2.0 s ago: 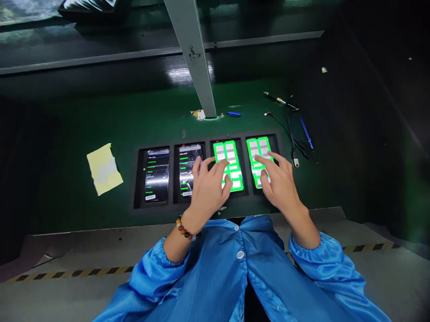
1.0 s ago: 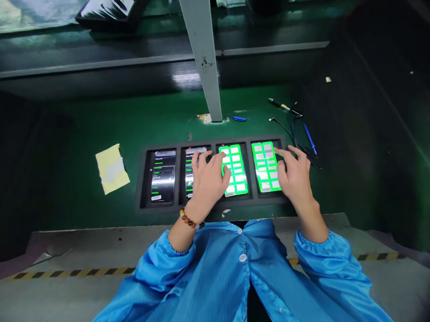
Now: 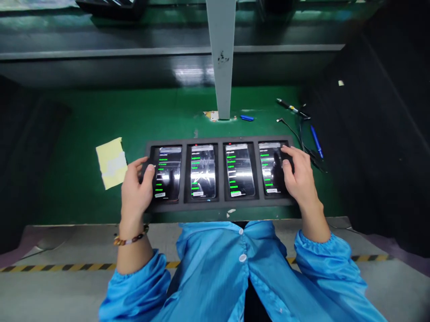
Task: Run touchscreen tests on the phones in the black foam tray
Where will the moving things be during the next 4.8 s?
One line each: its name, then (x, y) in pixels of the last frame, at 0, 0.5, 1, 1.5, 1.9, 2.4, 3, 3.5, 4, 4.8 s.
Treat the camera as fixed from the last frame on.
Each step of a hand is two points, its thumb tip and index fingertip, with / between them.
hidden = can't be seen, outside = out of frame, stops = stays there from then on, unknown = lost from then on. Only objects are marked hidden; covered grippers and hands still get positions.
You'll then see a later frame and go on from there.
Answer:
left hand: (152, 168)/(147, 159) (156, 167)/(162, 158) (199, 175)/(203, 162) (196, 180)/(204, 166) (190, 181)/(199, 168) (190, 174)/(200, 162) (194, 167)/(203, 155) (162, 175)/(168, 161) (155, 177)/(155, 162) (156, 169)/(138, 154)
right hand: (286, 162)/(280, 149) (282, 166)/(273, 154) (248, 171)/(240, 161) (253, 179)/(245, 168) (256, 178)/(247, 166) (253, 171)/(244, 161) (250, 167)/(242, 157) (283, 182)/(274, 166) (258, 187)/(245, 172) (275, 181)/(267, 167)

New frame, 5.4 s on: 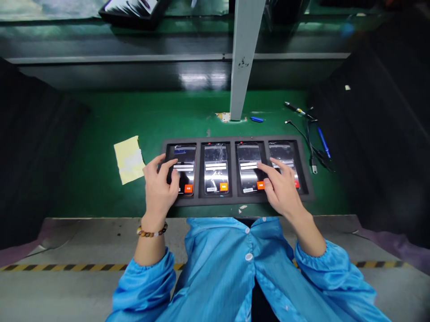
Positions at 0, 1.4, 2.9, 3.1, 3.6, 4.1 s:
dark smartphone with wrinkled film: (216, 168) (216, 168) (221, 165) (224, 164) (224, 164) (221, 166)
left hand: (175, 171)/(178, 161) (178, 171)/(174, 161) (218, 182)/(208, 167) (229, 185)/(219, 167) (229, 184)/(218, 164) (223, 185)/(212, 165)
right hand: (270, 180)/(259, 165) (286, 181)/(291, 164) (245, 190)/(251, 170) (244, 191)/(251, 170) (246, 187)/(248, 168) (238, 176)/(234, 161)

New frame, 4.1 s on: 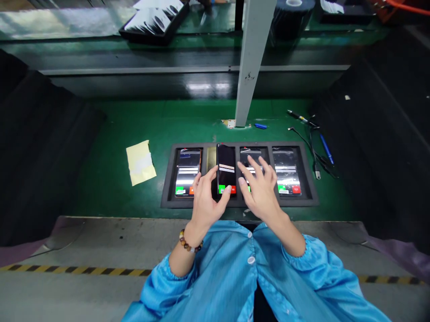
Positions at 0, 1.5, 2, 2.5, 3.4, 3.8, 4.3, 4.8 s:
left hand: (229, 187)/(219, 168) (175, 196)/(173, 188) (180, 168)/(172, 157) (179, 168)/(171, 155) (177, 170)/(169, 157) (187, 170)/(181, 156) (211, 182)/(218, 176) (198, 160)/(190, 142)
right hand: (243, 179)/(239, 165) (307, 188)/(297, 178) (297, 179)/(292, 165) (268, 189)/(259, 176) (297, 179)/(292, 166) (290, 164)/(290, 152) (299, 167)/(297, 157) (296, 163)/(294, 154)

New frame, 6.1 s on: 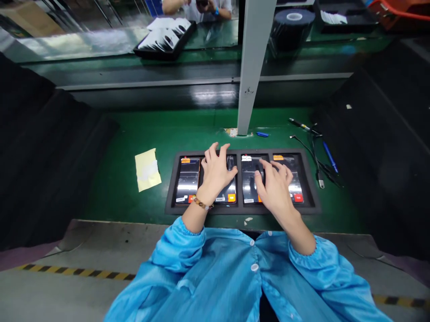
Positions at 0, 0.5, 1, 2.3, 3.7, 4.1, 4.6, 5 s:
left hand: (232, 167)/(228, 146) (228, 167)/(230, 152) (224, 165)/(221, 148) (180, 176)/(182, 167) (247, 176)/(253, 169) (246, 169)/(251, 162) (181, 183)/(187, 175) (184, 185)/(191, 176)
right hand: (259, 172)/(260, 161) (262, 171)/(262, 165) (273, 174)/(273, 164) (303, 186)/(291, 181) (305, 186)/(293, 179) (302, 189)/(290, 182) (276, 195)/(266, 186) (268, 195)/(257, 186)

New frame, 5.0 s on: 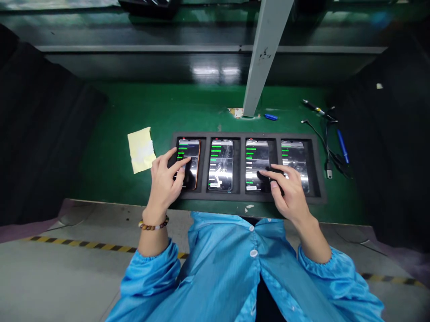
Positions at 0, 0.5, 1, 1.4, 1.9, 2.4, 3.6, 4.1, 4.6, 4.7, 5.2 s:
left hand: (182, 169)/(190, 159) (171, 163)/(170, 151) (180, 168)/(171, 150) (178, 165)/(171, 149) (178, 162)/(174, 150) (177, 159)/(173, 148) (175, 161)/(173, 149) (184, 169)/(175, 150) (182, 165)/(174, 149) (182, 165)/(174, 149) (174, 144)/(175, 150)
right hand: (273, 183)/(261, 173) (245, 184)/(233, 175) (275, 181)/(264, 170) (306, 182)/(296, 172) (308, 178)/(302, 165) (309, 182)/(302, 169) (252, 186)/(240, 174) (270, 183)/(260, 168) (310, 180)/(301, 167) (308, 179)/(299, 167) (324, 165)/(317, 167)

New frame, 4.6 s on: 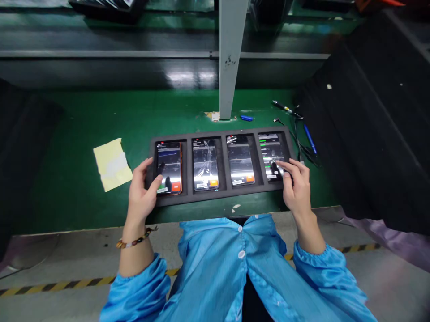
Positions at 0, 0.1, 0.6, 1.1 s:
black foam tray: (224, 165) (224, 165) (223, 169) (302, 117)
orange-edged smartphone: (169, 168) (169, 168) (167, 169) (193, 145)
dark smartphone with wrinkled film: (205, 164) (205, 164) (205, 166) (257, 115)
dark smartphone: (240, 160) (240, 160) (241, 163) (363, 80)
dark smartphone: (272, 157) (272, 157) (277, 159) outside
left hand: (162, 176)/(151, 159) (162, 175)/(151, 159) (150, 154)/(153, 160) (162, 113)/(173, 103)
right hand: (286, 173)/(278, 163) (285, 173)/(277, 162) (297, 158)/(292, 161) outside/(415, 95)

